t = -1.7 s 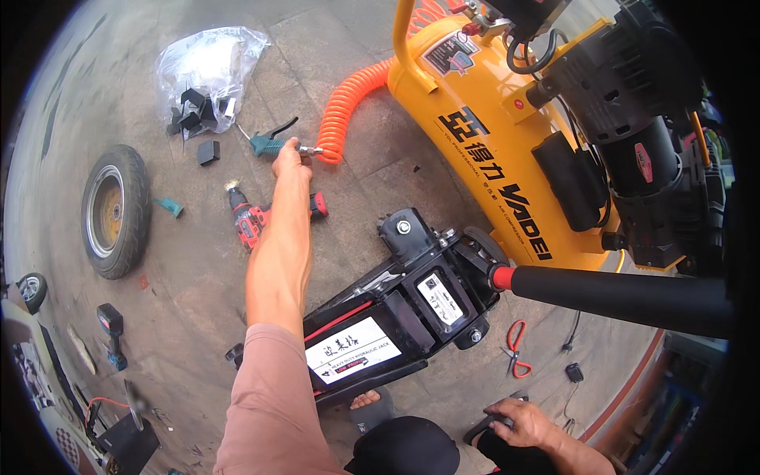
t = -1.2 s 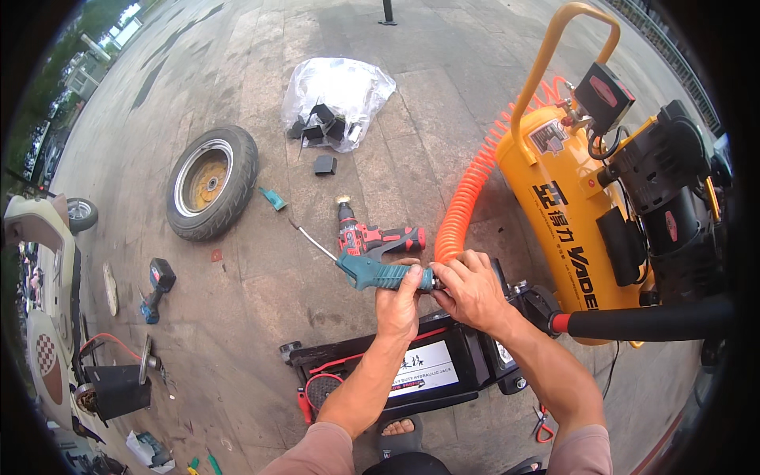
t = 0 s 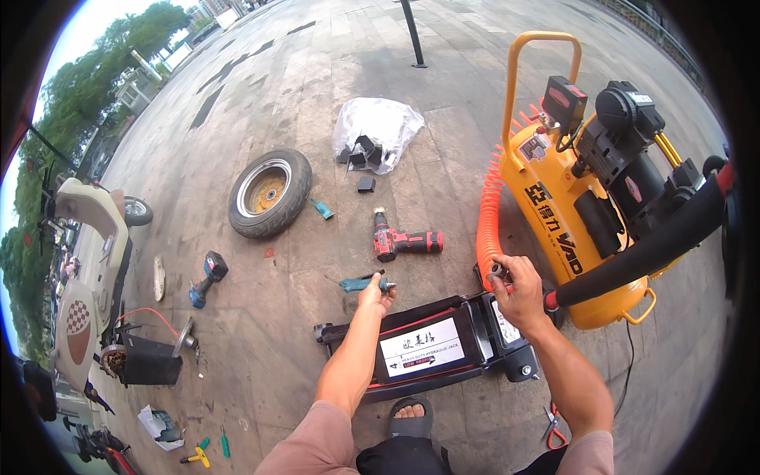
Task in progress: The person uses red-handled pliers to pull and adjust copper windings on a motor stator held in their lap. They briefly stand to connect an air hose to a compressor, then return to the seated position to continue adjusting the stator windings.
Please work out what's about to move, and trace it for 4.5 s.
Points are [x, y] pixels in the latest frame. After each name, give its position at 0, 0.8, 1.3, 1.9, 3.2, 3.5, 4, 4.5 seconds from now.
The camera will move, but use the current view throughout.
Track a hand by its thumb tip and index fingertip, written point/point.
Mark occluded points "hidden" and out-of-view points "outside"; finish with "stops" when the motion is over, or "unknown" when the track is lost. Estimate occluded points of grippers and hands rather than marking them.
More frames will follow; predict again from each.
orange coiled air hose: [489, 214] [493, 188] [485, 209] [490, 214] [474, 229] [472, 217] [489, 175] [485, 198]
small metal air chuck: hidden hidden [547, 410] hidden [415, 344] [407, 314] [445, 211] [443, 229]
left hand: [376, 272]/[382, 279] [327, 359]/[337, 354] [529, 411]/[540, 397] [536, 406]/[544, 396] [412, 339]/[417, 326] [406, 315]/[408, 301] [373, 292]/[369, 275] [350, 359]/[351, 347]
right hand: [491, 281]/[494, 261] [455, 231]/[451, 221] [476, 264]/[471, 239] [503, 288]/[504, 259] [435, 353]/[437, 336] [425, 328]/[422, 317] [463, 223]/[460, 213] [445, 299]/[441, 279]

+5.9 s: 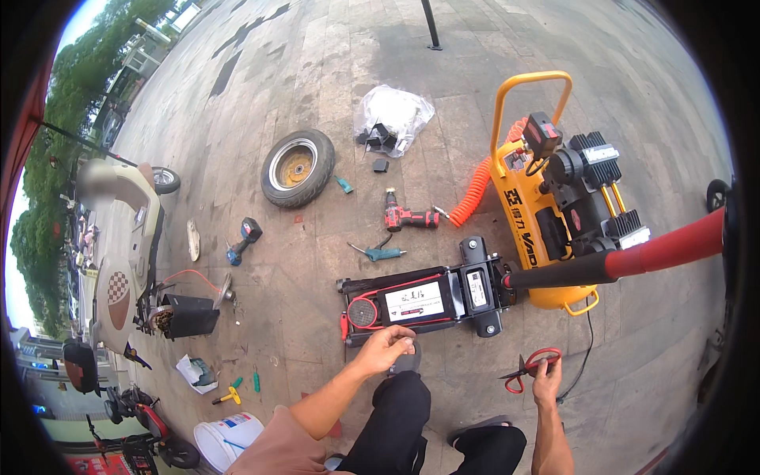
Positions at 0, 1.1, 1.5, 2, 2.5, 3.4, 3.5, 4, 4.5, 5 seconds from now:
red-handled scissors: [527, 369] outside [160, 474] [115, 399] [92, 376] [90, 393] [93, 395] [101, 394] [142, 437] [148, 449]
left hand: [407, 342]/[412, 339] outside outside [140, 420]/[141, 408] [106, 394]/[107, 388] [99, 402]/[103, 401] [100, 404]/[105, 404] [106, 410]/[112, 409] [118, 397]/[124, 400] [119, 384]/[123, 380]
right hand: [542, 360]/[544, 355] outside/[225, 474] [161, 468]/[167, 462] [110, 385]/[120, 390] [94, 370]/[99, 369] [90, 401]/[94, 391] [95, 404]/[100, 395] [103, 398]/[107, 391] [143, 444]/[150, 437] [144, 455]/[151, 451]

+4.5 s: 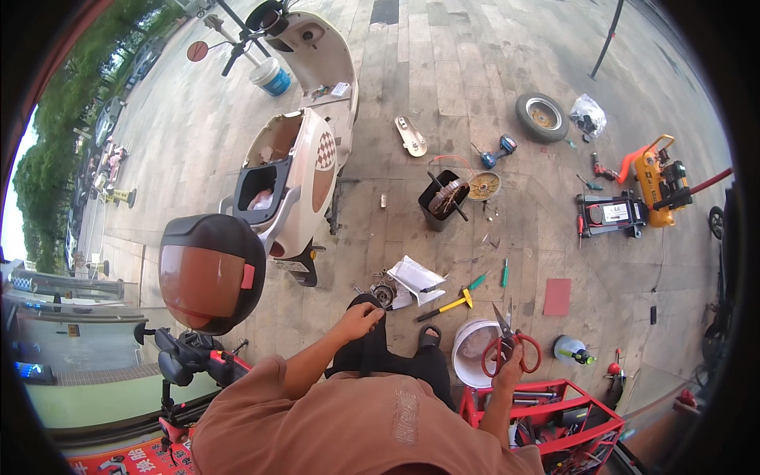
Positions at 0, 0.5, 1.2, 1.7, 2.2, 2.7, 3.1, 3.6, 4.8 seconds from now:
red-handled scissors: [508, 338] [518, 353] [490, 286] [545, 251] [527, 196] [531, 188] [525, 187] [489, 198] [473, 209]
left hand: [382, 310]/[379, 316] [359, 289]/[358, 285] [350, 229]/[350, 230] [371, 237]/[370, 239] [423, 233]/[420, 235] [409, 145]/[412, 145] [417, 147]/[417, 148] [428, 162]/[430, 161] [440, 221]/[440, 220]
right hand: [519, 344]/[515, 333] [527, 360]/[528, 348] [499, 292]/[503, 289] [555, 255]/[552, 251] [536, 199]/[532, 195] [538, 193]/[533, 187] [533, 189]/[529, 183] [490, 198]/[493, 195] [472, 205]/[469, 205]

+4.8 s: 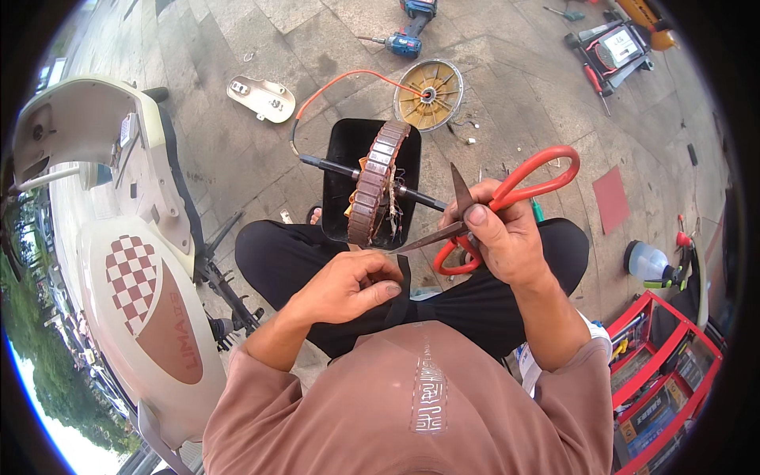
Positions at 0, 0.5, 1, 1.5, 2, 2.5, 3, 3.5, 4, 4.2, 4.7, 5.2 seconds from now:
red-handled scissors: [477, 221] [450, 191] [435, 205] [432, 213] [427, 214] [428, 219] [420, 211] [413, 225] [422, 213] stops
motor stator with axle: [378, 182] [378, 171] [382, 167] stops
left hand: [398, 282]/[397, 269] [393, 192]/[361, 150] [399, 205]/[365, 165] [401, 208]/[367, 165] stops
right hand: [468, 212]/[455, 208] [444, 199]/[441, 191] [438, 217]/[423, 196] [430, 222]/[424, 206] [420, 226]/[421, 215] [421, 230]/[420, 219] [422, 224]/[416, 209] [421, 232]/[409, 200] [427, 224]/[408, 198] [428, 224]/[409, 197] [425, 224]/[413, 203] [425, 226]/[411, 206]

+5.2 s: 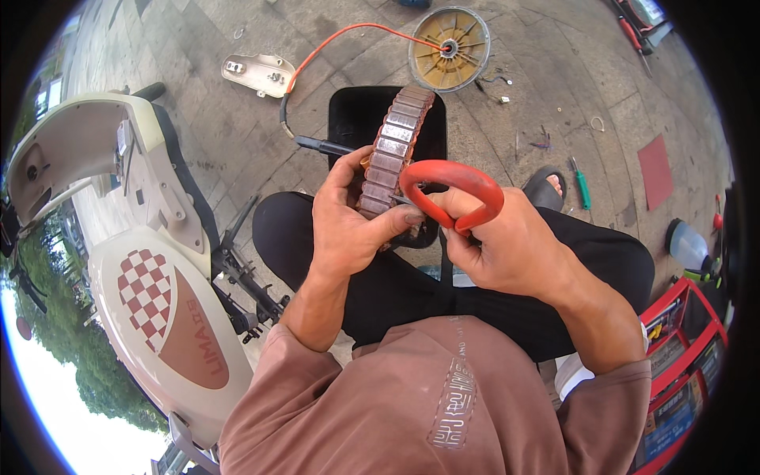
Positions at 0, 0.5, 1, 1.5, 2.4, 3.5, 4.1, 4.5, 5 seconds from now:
red-handled scissors: [455, 218] [456, 217] [452, 213] [449, 214] [456, 209] [451, 214] [440, 212] [431, 234] [434, 238]

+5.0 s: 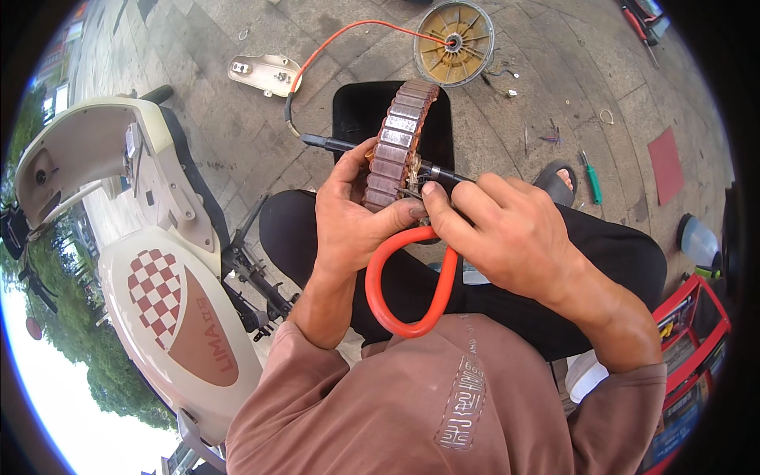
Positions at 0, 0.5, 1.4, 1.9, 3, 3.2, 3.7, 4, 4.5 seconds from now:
red-handled scissors: [439, 234] [439, 231] [462, 208] [460, 211] [452, 210] [453, 212] [453, 211] [452, 211] [449, 217]
motor stator with axle: [399, 145] [398, 146] [396, 146] [393, 146] [396, 161] [395, 161] [396, 160] [395, 160] [393, 148]
left hand: [428, 204]/[386, 140] [426, 204]/[386, 140] [425, 208]/[382, 141] [424, 209]/[381, 141] [354, 169]/[369, 140] stops
right hand: [455, 224]/[437, 192] [456, 226]/[436, 190] [455, 223]/[446, 210] [461, 223]/[449, 211] [452, 223]/[438, 206] stops

